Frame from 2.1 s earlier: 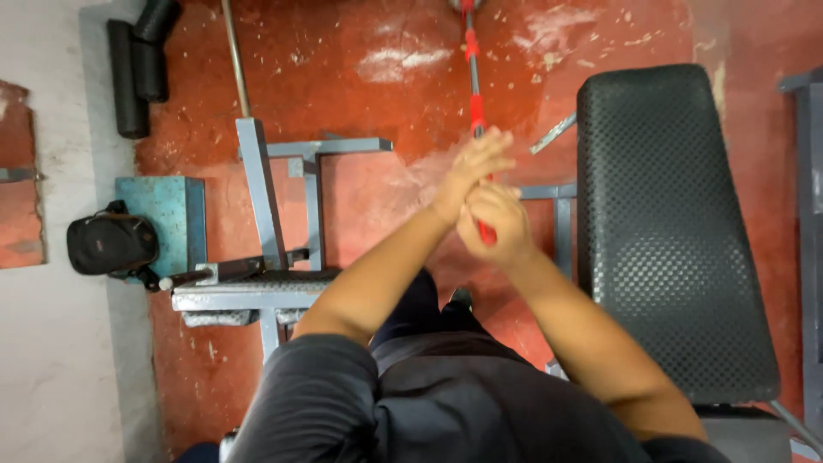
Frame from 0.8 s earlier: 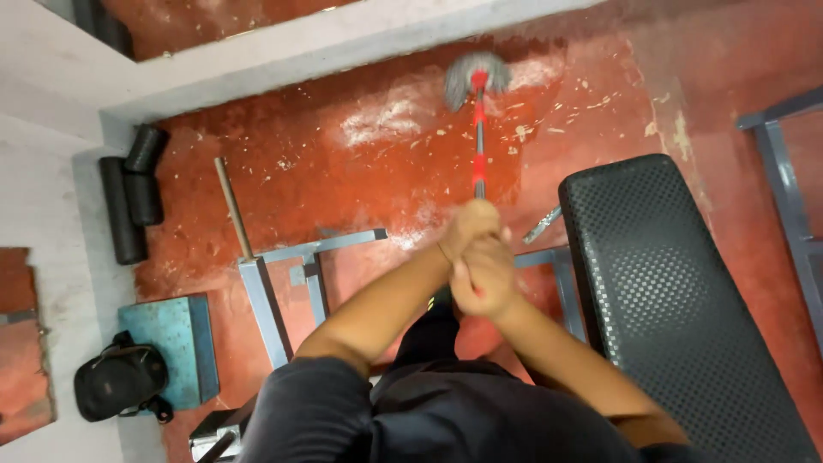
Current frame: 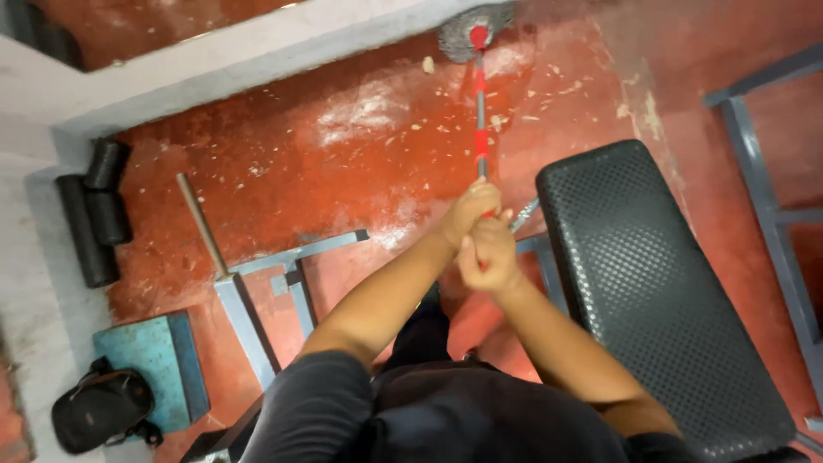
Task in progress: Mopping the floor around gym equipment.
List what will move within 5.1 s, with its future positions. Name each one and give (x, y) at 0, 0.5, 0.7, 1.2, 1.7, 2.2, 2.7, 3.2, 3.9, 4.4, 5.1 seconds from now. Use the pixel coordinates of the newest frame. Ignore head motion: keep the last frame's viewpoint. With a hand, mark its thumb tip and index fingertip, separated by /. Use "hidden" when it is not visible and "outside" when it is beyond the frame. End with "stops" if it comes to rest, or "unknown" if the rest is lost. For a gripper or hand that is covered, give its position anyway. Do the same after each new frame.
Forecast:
mop with red and steel handle and grey head: (481, 143) (500, 149) (510, 127) (523, 111) (526, 142) (525, 209) (540, 332) (483, 289) outside outside outside
left hand: (502, 217)/(499, 221) (512, 195)/(514, 213) (524, 196)/(517, 202) (525, 187)/(530, 183) (529, 193)/(535, 193) (523, 276)/(513, 271) (584, 379)/(578, 370) (516, 319)/(511, 316) outside outside outside
right hand: (465, 235)/(475, 262) (481, 232)/(486, 250) (486, 209)/(493, 210) (497, 194)/(503, 182) (500, 202)/(507, 227) (492, 315)/(512, 336) outside (480, 417)/(505, 427) outside outside outside

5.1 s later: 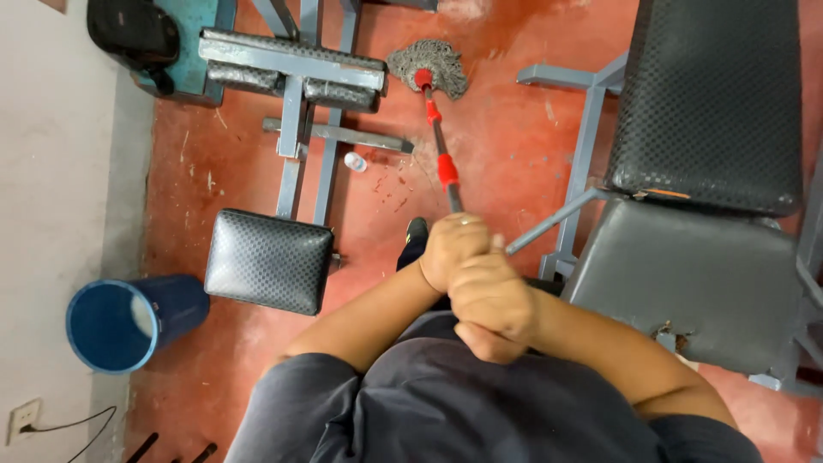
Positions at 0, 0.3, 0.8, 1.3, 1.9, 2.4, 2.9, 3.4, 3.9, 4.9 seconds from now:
mop with red and steel handle and grey head: (446, 168) (445, 136) (425, 140) (422, 151) (419, 130) (422, 170) (401, 153) (367, 200) (353, 251) (370, 234)
left hand: (504, 240)/(488, 252) (487, 204)/(480, 209) (469, 196)/(457, 212) (477, 198)/(472, 213) (472, 185)/(473, 189) (515, 235)/(515, 238) (457, 213)/(450, 215) (442, 258)/(440, 257) (427, 288)/(430, 289) (423, 279)/(420, 276)
right hand: (451, 316)/(471, 327) (448, 240)/(457, 257) (438, 253)/(448, 265) (458, 262)/(463, 272) (443, 231)/(452, 244) (485, 316)/(504, 330) (428, 247)/(433, 258) (397, 311)/(411, 325) (383, 368)/(399, 367) (375, 348)/(396, 354)

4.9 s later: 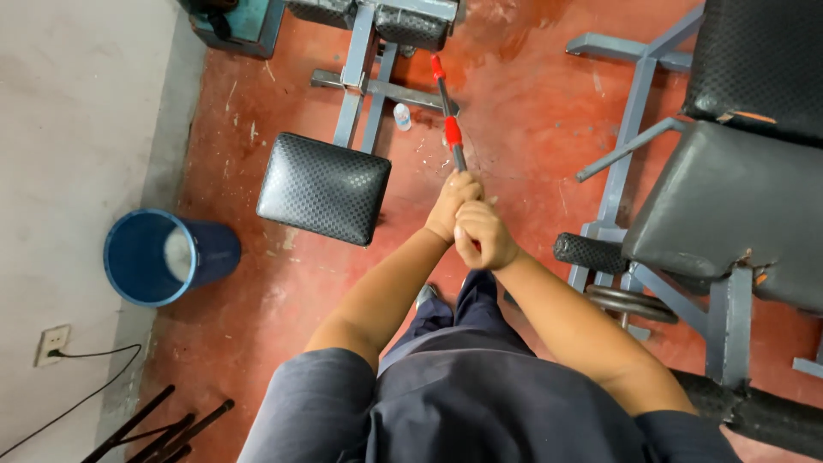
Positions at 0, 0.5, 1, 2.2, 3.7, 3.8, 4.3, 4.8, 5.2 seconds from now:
mop with red and steel handle and grey head: (453, 131) (483, 165) (479, 121) (501, 111) outside outside (546, 79) (517, 177) (514, 155)
left hand: (489, 196)/(485, 195) (519, 261)/(514, 254) (506, 203)/(503, 201) (521, 189)/(530, 203) (581, 59)/(586, 54) (565, 69)/(572, 67) (537, 164)/(544, 161) (556, 254)/(558, 247) (529, 221)/(532, 222)
right hand: (460, 223)/(472, 242) (477, 270)/(492, 300) (462, 204)/(480, 240) (479, 209)/(490, 235) (579, 24)/(574, 54) (560, 42)/(557, 61) (511, 151)/(517, 187) (503, 277)/(506, 290) (484, 240)/(496, 265)

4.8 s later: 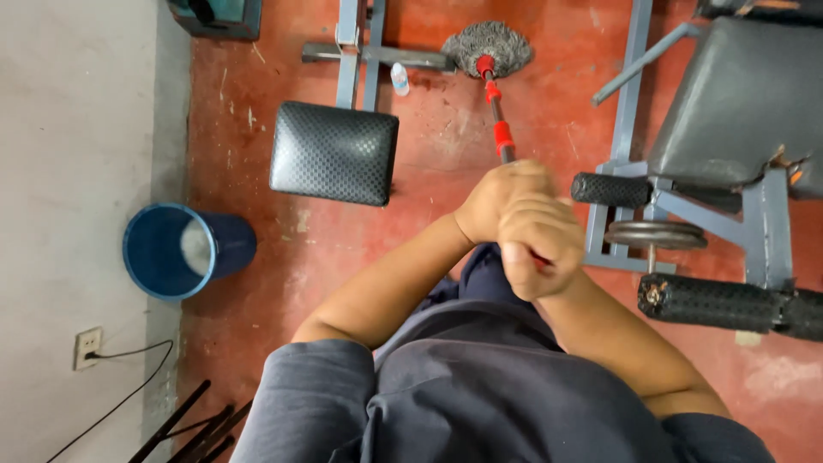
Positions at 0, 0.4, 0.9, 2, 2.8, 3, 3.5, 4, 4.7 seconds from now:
mop with red and steel handle and grey head: (503, 136) (497, 116) (501, 134) (596, 204) (583, 383) (546, 448) outside (242, 299) (141, 193)
left hand: (551, 211)/(552, 205) (520, 183)/(523, 184) (531, 195)/(532, 193) (643, 260)/(627, 260) (637, 402)/(637, 381) outside/(598, 436) outside (316, 286)/(326, 282) (248, 212)/(247, 216)
right hand: (500, 237)/(505, 251) (477, 206)/(492, 229) (490, 225)/(502, 247) (655, 344)/(665, 340) outside outside outside (258, 405)/(296, 389) (166, 302)/(219, 292)

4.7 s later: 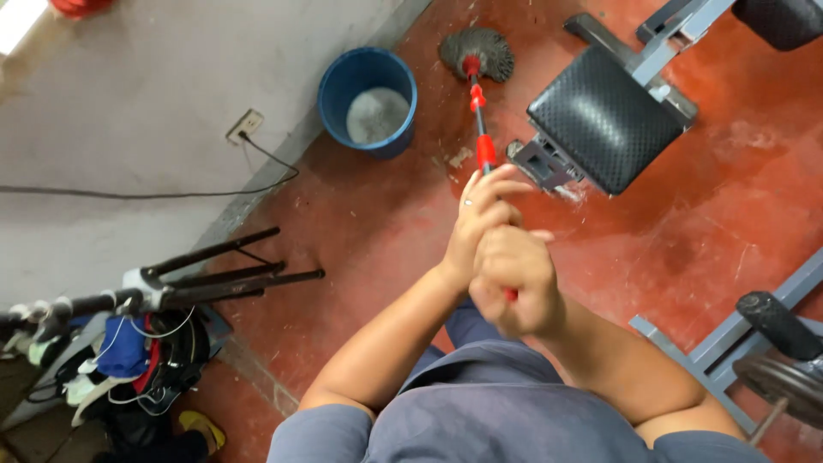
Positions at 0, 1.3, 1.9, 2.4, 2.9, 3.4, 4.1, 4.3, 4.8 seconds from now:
mop with red and steel handle and grey head: (486, 150) outside outside outside outside outside (523, 21) (503, 54) (469, 51)
left hand: (530, 229)/(519, 228) (475, 34)/(462, 51) (478, 4)/(475, 16) outside (484, 7)/(473, 21) (505, 62)/(514, 52) (589, 131)/(584, 121) (572, 156)/(575, 146) (507, 124)/(503, 129)
right hand: (471, 287)/(487, 297) outside/(415, 45) outside outside outside outside/(463, 26) (604, 100)/(603, 148) (574, 134)/(572, 173) (468, 126)/(484, 155)

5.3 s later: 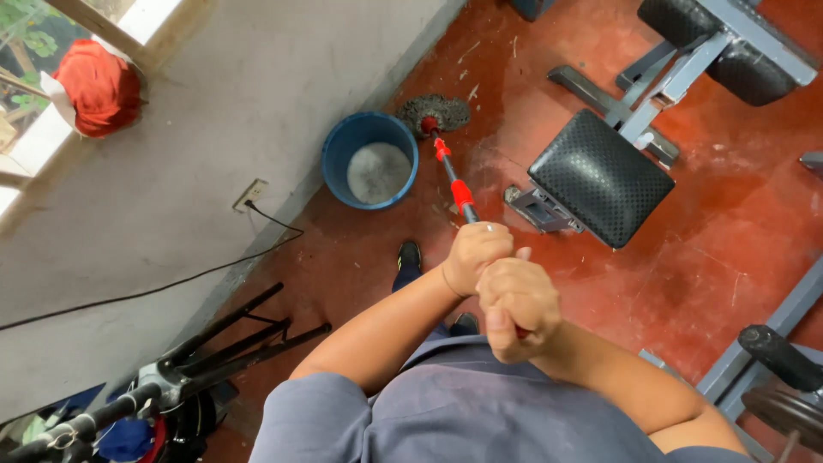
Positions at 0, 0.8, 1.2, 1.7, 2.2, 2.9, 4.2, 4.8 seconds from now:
mop with red and steel handle and grey head: (462, 194) (489, 202) (463, 191) (448, 190) (423, 139) (427, 94) (456, 84) (488, 59)
left hand: (514, 254)/(505, 261) (583, 255)/(555, 268) (512, 246)/(495, 252) (486, 258)/(473, 269) (446, 205)/(437, 207) (447, 164)/(437, 165) (492, 162)/(470, 166) (507, 149)/(500, 152)
right hand: (481, 301)/(487, 315) (578, 307)/(576, 333) (476, 289)/(486, 303) (423, 340)/(452, 333) (386, 236)/(411, 247) (382, 171)/(399, 192) (424, 141)/(437, 185) (450, 122)/(462, 164)

